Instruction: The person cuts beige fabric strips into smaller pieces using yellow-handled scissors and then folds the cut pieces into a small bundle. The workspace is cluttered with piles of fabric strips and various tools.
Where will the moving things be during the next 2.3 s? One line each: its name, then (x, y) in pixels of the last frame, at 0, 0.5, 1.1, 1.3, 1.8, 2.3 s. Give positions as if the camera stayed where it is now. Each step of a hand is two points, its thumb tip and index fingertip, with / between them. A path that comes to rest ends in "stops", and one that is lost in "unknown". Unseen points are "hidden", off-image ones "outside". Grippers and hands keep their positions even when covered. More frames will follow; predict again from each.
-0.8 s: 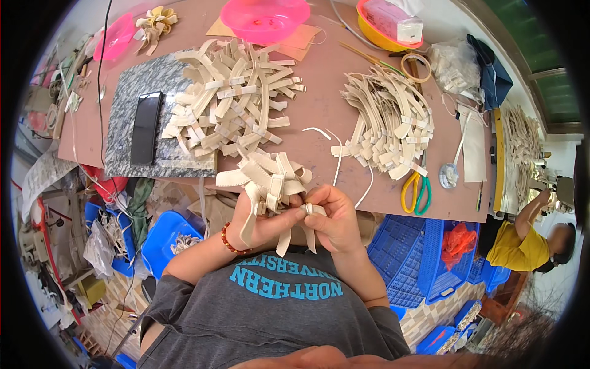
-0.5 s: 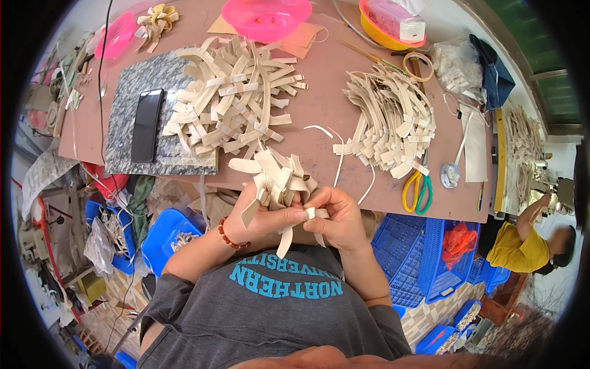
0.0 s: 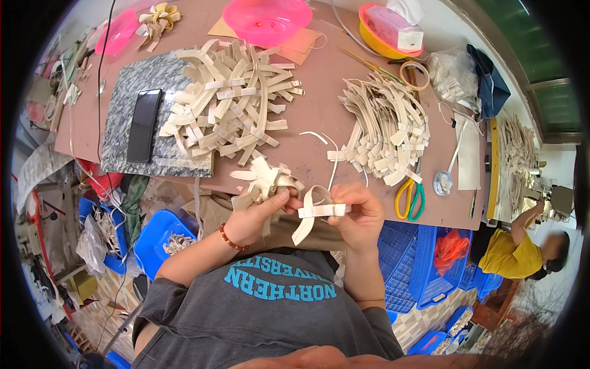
bundle of folded beige fabric strips: (266, 182) (265, 182) (264, 179) (257, 175) (178, 216) (169, 219)
looped beige fabric strip piece: (318, 209) (308, 202) (299, 207) (337, 162) hidden hidden
long thin white strip: (197, 199) (197, 199) (197, 199) (197, 199) (209, 201) (221, 203)
left hand: (287, 197)/(292, 186) (294, 207)/(296, 184) (285, 196)/(286, 182) (281, 186)/(288, 174) (193, 221)/(204, 215) (187, 225)/(187, 212)
right hand: (323, 218)/(337, 203) (307, 213)/(311, 202) (310, 217)/(312, 208) (342, 186)/(339, 181) (237, 230)/(232, 211) (227, 200)/(235, 214)

